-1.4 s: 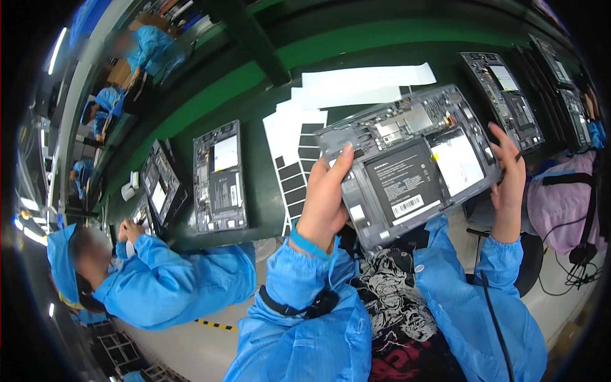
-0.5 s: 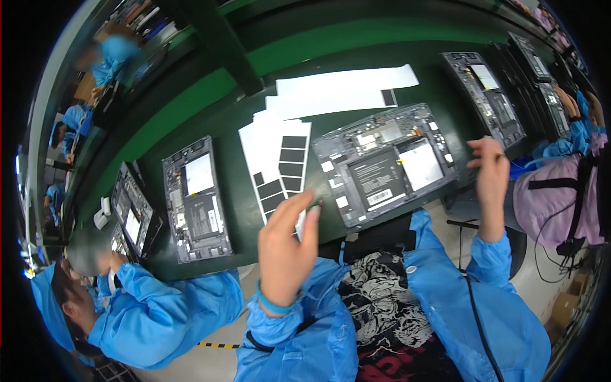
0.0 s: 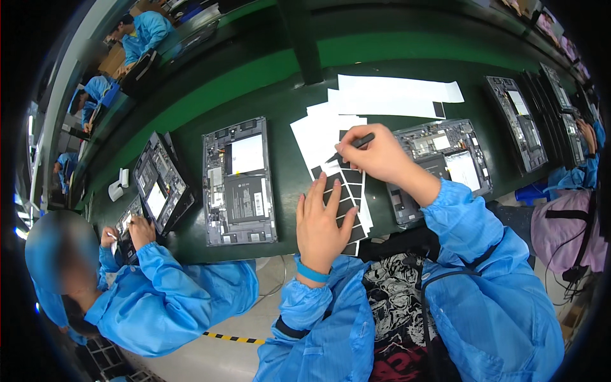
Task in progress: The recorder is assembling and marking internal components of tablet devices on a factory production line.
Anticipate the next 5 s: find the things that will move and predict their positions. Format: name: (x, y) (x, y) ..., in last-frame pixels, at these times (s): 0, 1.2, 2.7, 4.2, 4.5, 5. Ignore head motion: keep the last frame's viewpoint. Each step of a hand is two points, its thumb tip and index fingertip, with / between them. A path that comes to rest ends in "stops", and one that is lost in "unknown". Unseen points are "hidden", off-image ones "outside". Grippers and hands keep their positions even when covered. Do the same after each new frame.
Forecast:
black tweezers: (351, 147) (350, 155) (438, 124) (434, 124) (439, 114) (352, 145)
small black adhesive pad: (316, 172) (322, 167) (414, 139) (408, 143) hidden hidden
left hand: (352, 209)/(338, 183) (357, 207)/(341, 176) (423, 202)/(415, 170) (429, 190)/(418, 151) (433, 187)/(420, 151) (344, 215)/(333, 189)
right hand: (339, 148)/(342, 152) (340, 155)/(333, 149) (428, 125)/(432, 122) (424, 122)/(432, 118) (431, 111)/(435, 113) (341, 146)/(345, 151)

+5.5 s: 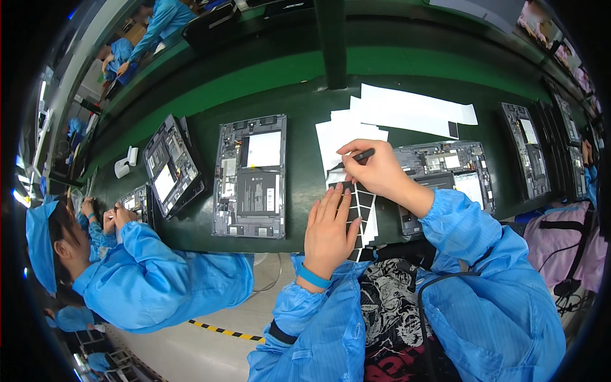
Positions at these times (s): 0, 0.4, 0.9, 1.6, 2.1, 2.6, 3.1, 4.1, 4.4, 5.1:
black tweezers: (351, 160) (484, 133) (490, 149) (492, 173) (508, 178) (492, 181) (491, 183) (517, 193) stops
small black adhesive pad: (327, 175) (450, 130) (468, 151) (476, 180) (479, 182) (475, 183) (476, 187) (485, 194) (479, 197) (485, 196)
left hand: (356, 219)/(348, 192) (363, 222)/(355, 186) (477, 196)/(475, 170) (478, 188)/(483, 172) (477, 192)/(475, 190) (477, 189)/(481, 179) (473, 190)/(474, 185) (474, 201)/(474, 198) stops
right hand: (345, 157)/(341, 156) (477, 126)/(473, 125) (489, 143)/(491, 142) (501, 161)/(492, 166) (519, 170)/(512, 175) (507, 169)/(495, 174) (504, 172)/(493, 173) (519, 189)/(519, 188) (524, 185)/(520, 185) (520, 188)/(510, 176)

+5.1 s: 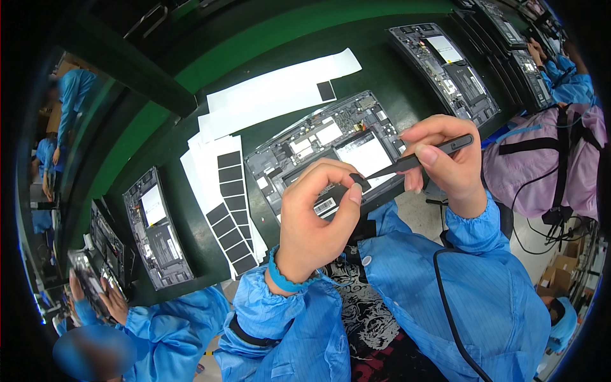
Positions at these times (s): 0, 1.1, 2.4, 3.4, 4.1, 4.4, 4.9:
black tweezers: (420, 158) (429, 135) (417, 152) (392, 92) (385, 108) stops
small black adhesive pad: (360, 181) (350, 164) (361, 172) (358, 107) (351, 123) (350, 121) hidden
left hand: (355, 190)/(351, 186) (325, 151)/(346, 168) (341, 158)/(358, 180) (378, 155)/(365, 125) (380, 163)/(370, 128) unknown
right hand: (421, 147)/(401, 134) (437, 122)/(424, 120) (418, 142)/(398, 128) (384, 86)/(378, 90) (380, 104)/(378, 108) stops

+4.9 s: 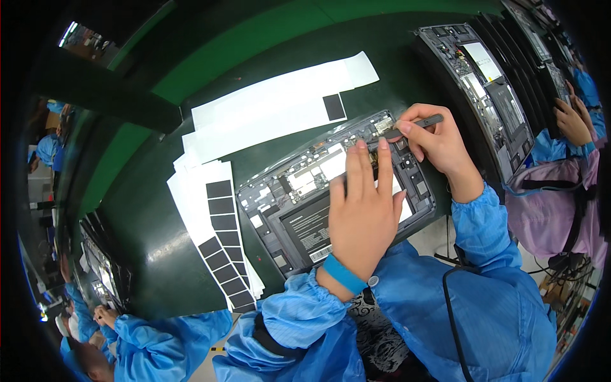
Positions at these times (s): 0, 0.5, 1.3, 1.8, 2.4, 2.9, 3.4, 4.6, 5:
black tweezers: (408, 129) (417, 110) (373, 79) (373, 81) (370, 81) (372, 82) (375, 80) (374, 117) (363, 123)
left hand: (402, 190)/(380, 144) (405, 194)/(378, 145) (362, 138)/(339, 104) (365, 147)/(338, 107) unknown
right hand: (399, 125)/(397, 129) (415, 94)/(409, 105) (366, 70)/(371, 81) (363, 73)/(369, 84) (361, 74)/(366, 85) (362, 75)/(365, 84) (363, 73)/(354, 69) (369, 108)/(359, 109) (352, 125)/(352, 126)

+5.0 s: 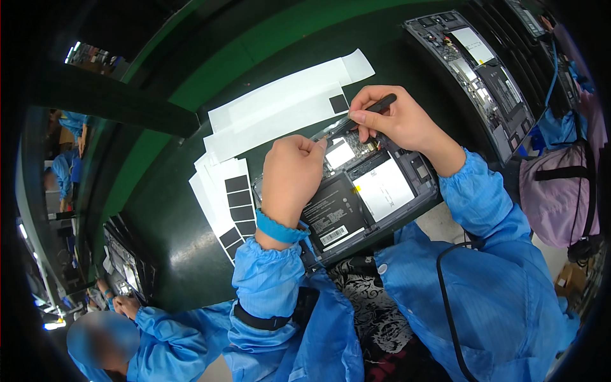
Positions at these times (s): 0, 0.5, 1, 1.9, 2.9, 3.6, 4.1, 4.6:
open tablet with exposed batteries: (347, 188) (347, 188) (347, 188) (347, 188) (347, 188) (342, 203) (258, 257) (183, 251)
black tweezers: (363, 115) (366, 119) (365, 119) (361, 119) hidden (437, 173) (354, 213) (210, 199)
left hand: (321, 142)/(314, 156) (324, 143)/(311, 156) (323, 143)/(311, 158) (325, 148)/(300, 163) (284, 182)/(275, 188) (296, 263)/(263, 234) (228, 300)/(214, 279) (196, 291)/(188, 285)
right hand: (353, 117)/(354, 118) (354, 124)/(355, 125) (354, 123)/(355, 126) (353, 120)/(354, 124) (427, 96)/(406, 88) (432, 177)/(425, 165) (353, 227)/(347, 228) (217, 220)/(205, 205)

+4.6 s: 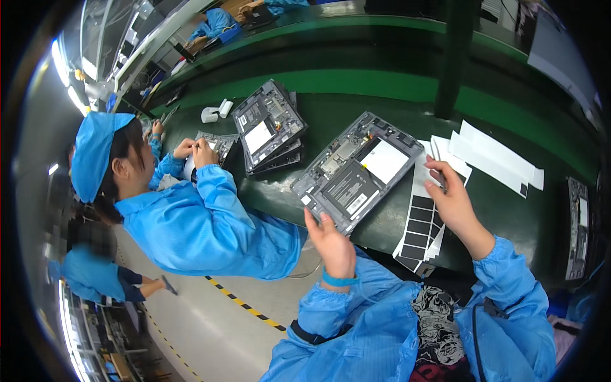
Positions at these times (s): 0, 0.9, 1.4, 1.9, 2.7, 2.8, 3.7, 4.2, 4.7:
black tweezers: (439, 167) (507, 210) (457, 202) (462, 203) (459, 207) (461, 207) (456, 208) (506, 222) (594, 256)
small black adhesive pad: hidden hidden hidden hidden (434, 207) (434, 207) (435, 209) (480, 211) (591, 234)
left hand: (324, 213)/(312, 201) (434, 246)/(437, 217) (432, 241)/(436, 214) (433, 242)/(438, 216) (435, 243)/(439, 217) (435, 243)/(439, 217) (434, 241)/(439, 216) (441, 241)/(442, 215) (558, 256)/(548, 233)
right hand: (428, 183)/(427, 165) (513, 206)/(498, 203) (451, 200)/(449, 202) (456, 199)/(452, 204) (455, 202)/(449, 195) (456, 202)/(449, 195) (451, 204)/(445, 197) (502, 214)/(497, 209) (596, 253)/(594, 248)

